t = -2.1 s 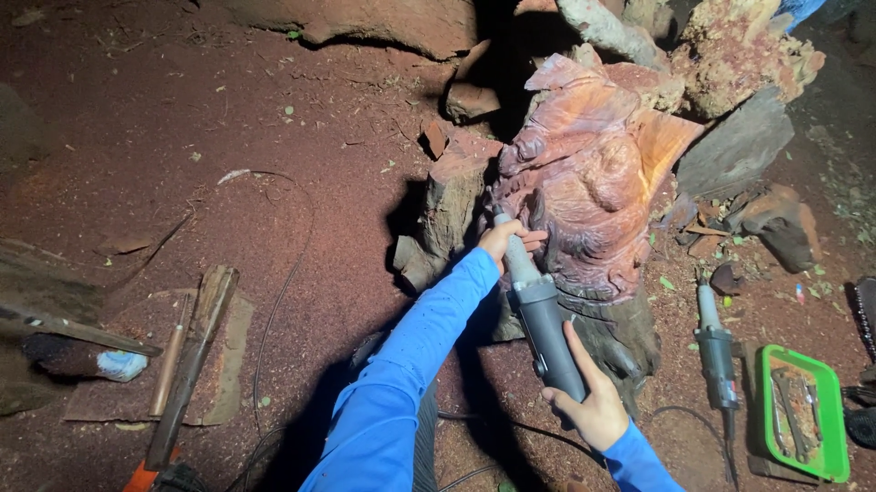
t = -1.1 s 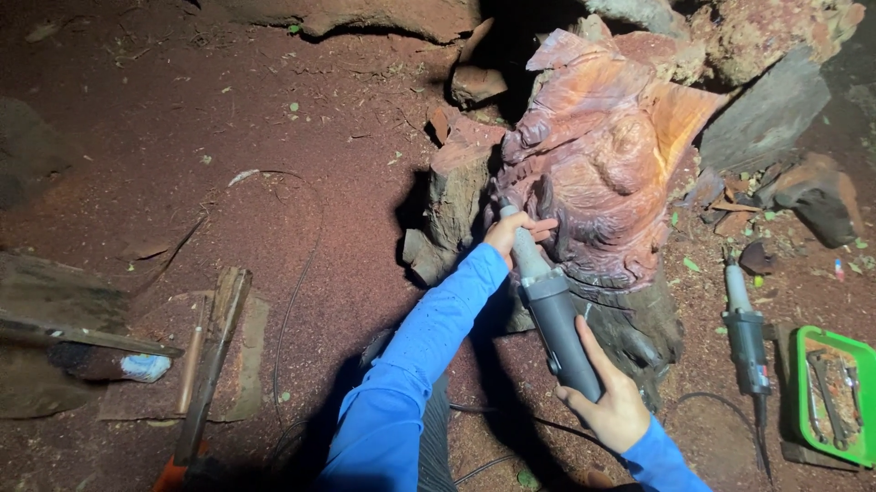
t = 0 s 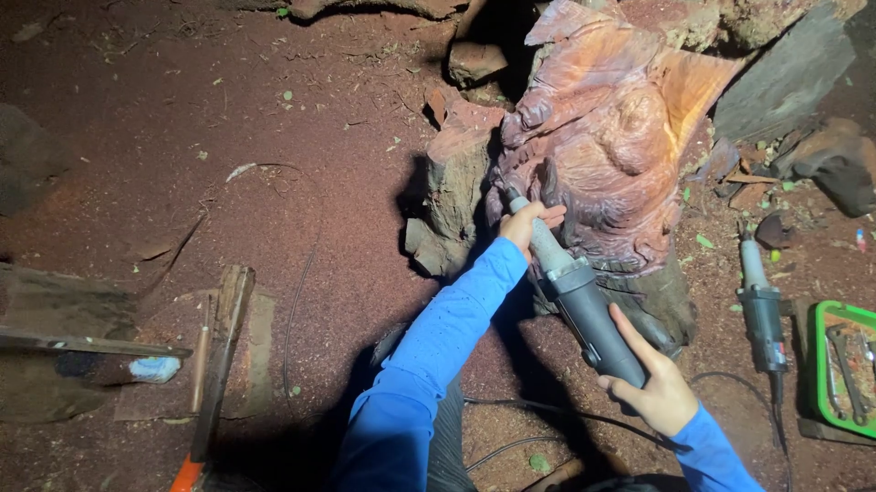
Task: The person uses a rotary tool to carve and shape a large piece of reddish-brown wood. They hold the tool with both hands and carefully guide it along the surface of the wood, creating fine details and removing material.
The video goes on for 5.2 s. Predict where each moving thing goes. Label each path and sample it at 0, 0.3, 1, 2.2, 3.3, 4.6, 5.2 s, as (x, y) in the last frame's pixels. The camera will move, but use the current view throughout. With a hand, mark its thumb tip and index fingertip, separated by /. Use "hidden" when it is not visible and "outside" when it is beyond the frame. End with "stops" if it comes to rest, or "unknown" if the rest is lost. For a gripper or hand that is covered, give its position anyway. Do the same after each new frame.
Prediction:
grey rotary die grinder: (575, 288) (575, 291) (574, 291) (563, 288) (569, 280) (564, 286) (550, 285)
left hand: (545, 208)/(555, 212) (542, 208)/(549, 212) (544, 213)/(549, 211) (536, 212)/(533, 220) (551, 203)/(551, 202) (541, 208)/(545, 211) (535, 208)/(521, 210)
right hand: (602, 382)/(611, 304) (606, 383)/(616, 309) (600, 384)/(615, 309) (587, 383)/(599, 309) (586, 374)/(604, 301) (583, 376)/(598, 304) (565, 377)/(584, 305)

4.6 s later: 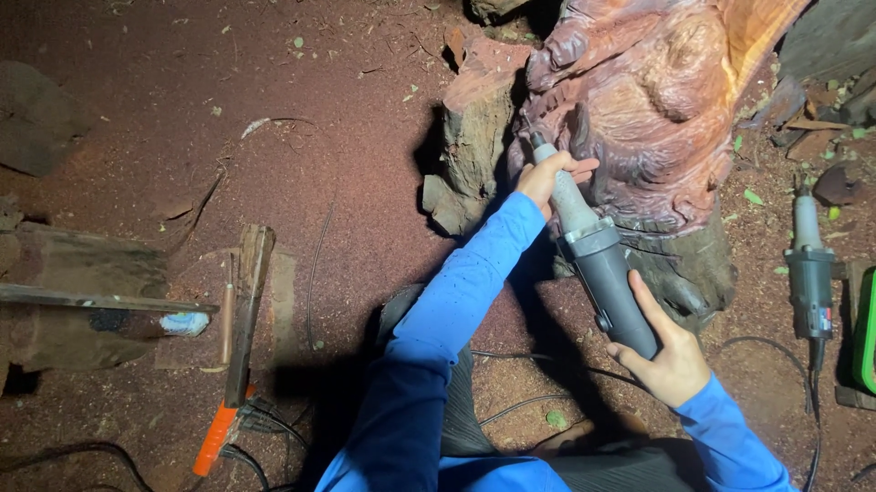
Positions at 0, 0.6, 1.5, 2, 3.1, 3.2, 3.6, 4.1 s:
grey rotary die grinder: (598, 253) (583, 252) (584, 253) (592, 260) (588, 270) (590, 274) (592, 254) (593, 257)
left hand: (576, 165)/(580, 169) (569, 165)/(554, 167) (568, 165)/(555, 168) (573, 171)/(597, 166) (599, 176)/(603, 178) (595, 177)/(579, 178) (581, 159)/(577, 164) (572, 163)/(583, 169)
right hand: (614, 349)/(636, 273) (595, 350)/(620, 274) (596, 352)/(621, 276) (608, 357)/(630, 281) (575, 366)/(619, 304) (584, 367)/(622, 304) (593, 346)/(622, 274) (603, 351)/(626, 276)

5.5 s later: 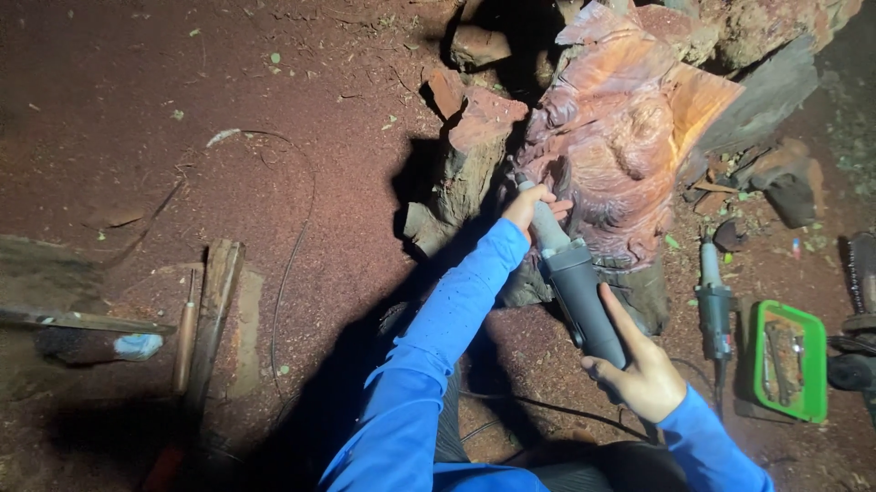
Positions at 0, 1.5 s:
right hand: (587, 361)/(604, 284) (568, 367)/(583, 300)

